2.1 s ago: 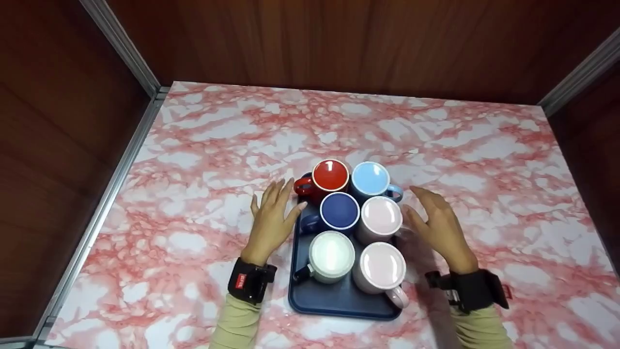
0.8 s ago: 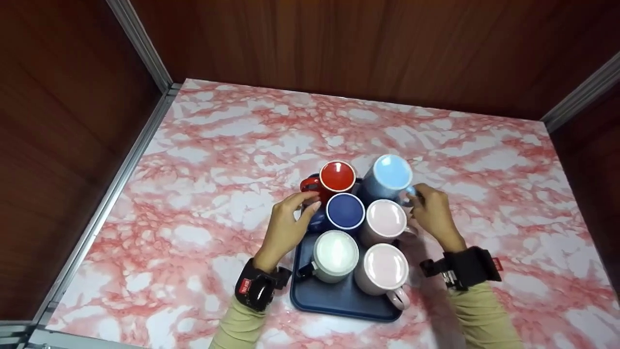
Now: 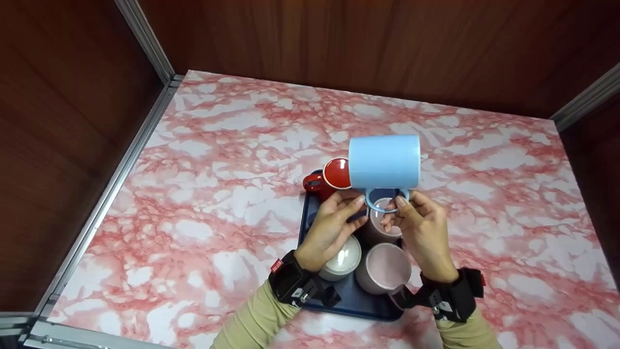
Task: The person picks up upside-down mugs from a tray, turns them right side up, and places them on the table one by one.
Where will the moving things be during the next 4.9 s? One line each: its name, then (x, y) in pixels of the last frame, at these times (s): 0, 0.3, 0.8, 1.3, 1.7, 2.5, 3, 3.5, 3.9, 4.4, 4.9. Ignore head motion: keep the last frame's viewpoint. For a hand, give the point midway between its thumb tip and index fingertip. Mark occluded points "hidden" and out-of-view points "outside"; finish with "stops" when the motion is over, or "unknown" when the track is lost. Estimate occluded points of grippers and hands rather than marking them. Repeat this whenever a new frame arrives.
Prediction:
light blue mug: (385, 162) (384, 164) (349, 131) (297, 132) (306, 145) stops
left hand: (367, 194) (374, 195) (335, 168) (304, 152) (308, 162) (305, 164) (321, 174) (319, 173) (324, 173) (325, 175) (323, 187)
right hand: (400, 197) (396, 200) (411, 196) (433, 208) (423, 214) (422, 216) (423, 217) (422, 216) (423, 215) (424, 215) (421, 226)

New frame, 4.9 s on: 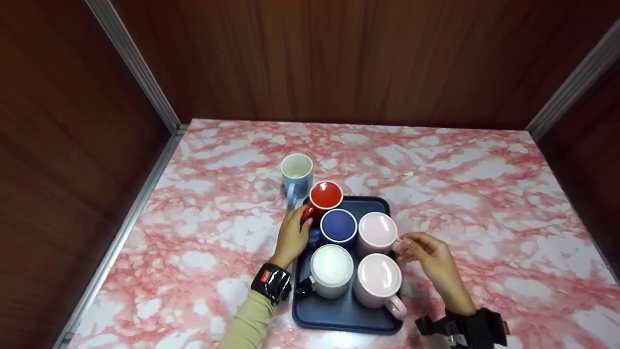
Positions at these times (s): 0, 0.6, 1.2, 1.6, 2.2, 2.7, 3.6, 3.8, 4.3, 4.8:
red mug: (325, 198) (326, 198) (327, 198) (328, 196) (333, 174) (364, 168) (366, 140) (357, 144) (343, 157) (332, 166)
left hand: (315, 208) (322, 212) (320, 210) (320, 205) (323, 182) (343, 180) (299, 176) (288, 186) (281, 204) (281, 212)
right hand: (406, 235) (423, 242) (412, 234) (415, 233) (382, 219) (362, 200) (382, 165) (371, 163) (354, 166) (344, 172)

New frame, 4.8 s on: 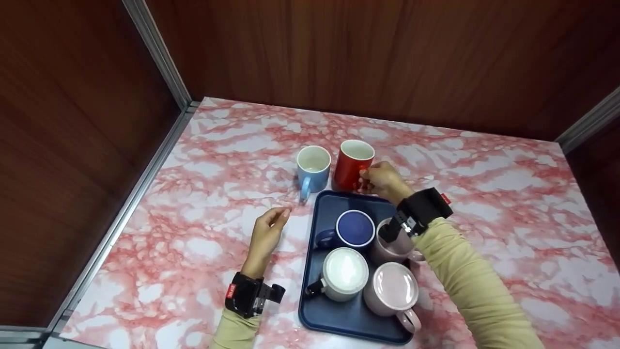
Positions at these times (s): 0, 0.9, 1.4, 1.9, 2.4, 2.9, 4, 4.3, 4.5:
left hand: (295, 208) (296, 212) (299, 213) (298, 214) (298, 212) (307, 206) (322, 204) stops
right hand: (365, 171) (357, 179) (358, 179) (358, 180) (356, 180) (397, 175) (421, 254) (422, 256) (429, 253)

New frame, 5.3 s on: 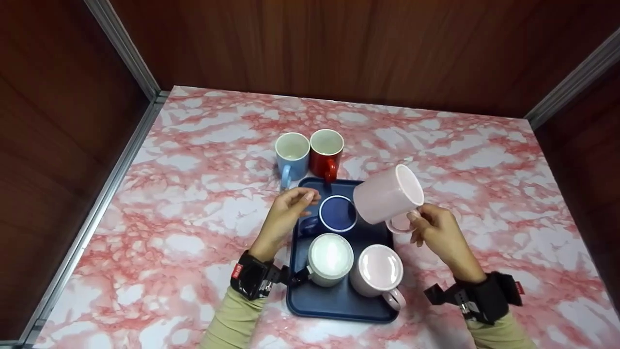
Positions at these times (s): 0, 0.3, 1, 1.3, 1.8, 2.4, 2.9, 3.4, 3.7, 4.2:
pink mug: (388, 194) (389, 187) (385, 182) (384, 181) (382, 177) (378, 177) (379, 174) (367, 150) (374, 150) (372, 152)
left hand: (320, 192) (333, 196) (357, 206) (365, 209) (368, 205) (365, 201) (365, 196) (359, 167) (370, 161) (377, 161)
right hand: (413, 216) (411, 212) (401, 210) (399, 209) (395, 210) (383, 211) (382, 213) (423, 223) (427, 227) (432, 230)

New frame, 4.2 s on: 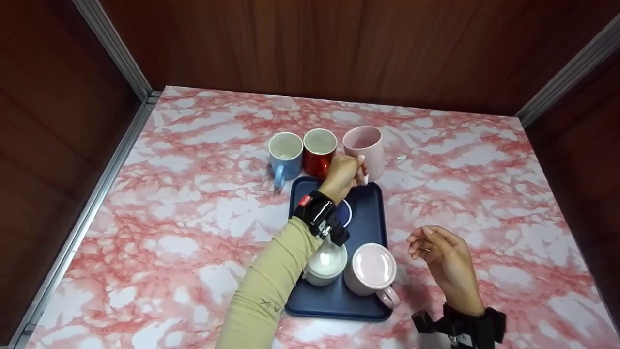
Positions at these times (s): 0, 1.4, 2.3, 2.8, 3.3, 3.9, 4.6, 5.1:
left hand: (370, 160) (363, 163) (358, 162) (370, 161) (341, 174) (315, 220) (318, 219) (322, 211)

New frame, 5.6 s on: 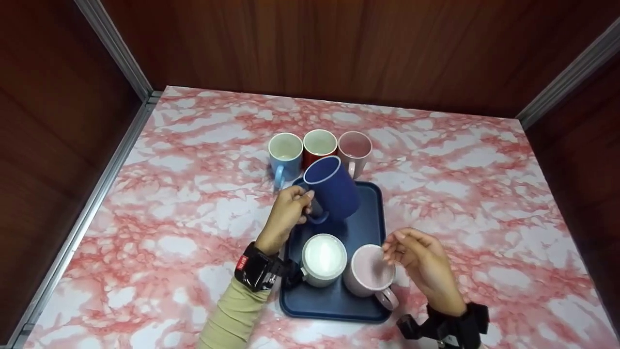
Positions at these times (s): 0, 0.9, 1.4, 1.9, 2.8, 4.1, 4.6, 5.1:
dark blue mug: (332, 188) (377, 200) (377, 200) (383, 195) (410, 172) (388, 161) stops
left hand: (317, 193) (353, 206) (358, 213) (352, 211) (302, 215) (301, 220) stops
right hand: (396, 234) (368, 229) (373, 229) (389, 229) (412, 196) (391, 179) stops

